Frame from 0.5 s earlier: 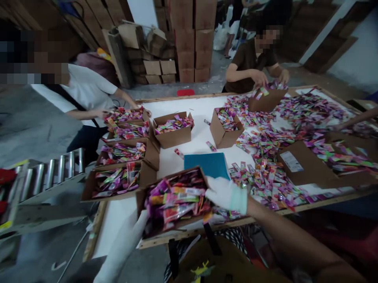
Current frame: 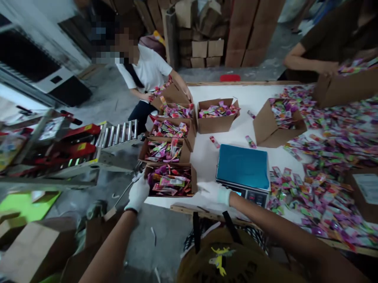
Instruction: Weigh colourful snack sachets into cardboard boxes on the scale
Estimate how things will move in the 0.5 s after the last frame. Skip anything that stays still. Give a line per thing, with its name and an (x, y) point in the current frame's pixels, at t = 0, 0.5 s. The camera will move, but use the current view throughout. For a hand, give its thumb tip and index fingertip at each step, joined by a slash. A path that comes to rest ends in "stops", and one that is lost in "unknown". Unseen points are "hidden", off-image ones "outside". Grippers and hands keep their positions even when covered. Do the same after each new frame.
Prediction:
left hand: (147, 179)/(145, 179) (179, 180)/(181, 179)

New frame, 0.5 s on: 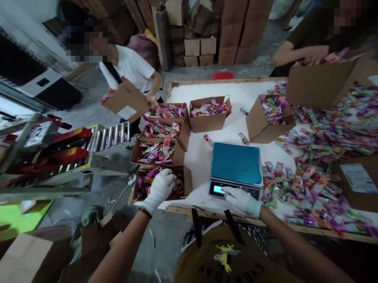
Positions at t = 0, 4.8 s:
cardboard box of snack sachets: (269, 119) (248, 157)
left hand: (173, 181)/(175, 179) (180, 196)/(181, 194)
right hand: (226, 195)/(220, 194) (262, 153)/(264, 153)

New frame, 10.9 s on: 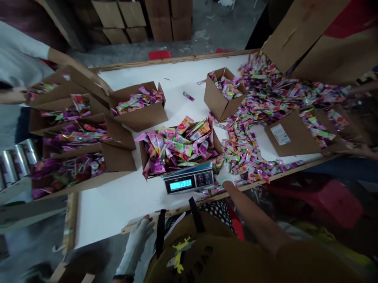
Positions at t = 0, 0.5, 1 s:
handful of colourful snack sachets: (219, 163) (256, 142) (201, 130)
left hand: (148, 220)/(147, 219) (147, 215)/(148, 211) (140, 227)/(142, 226)
right hand: (212, 171)/(214, 168) (250, 156)/(243, 147) (203, 137)/(191, 124)

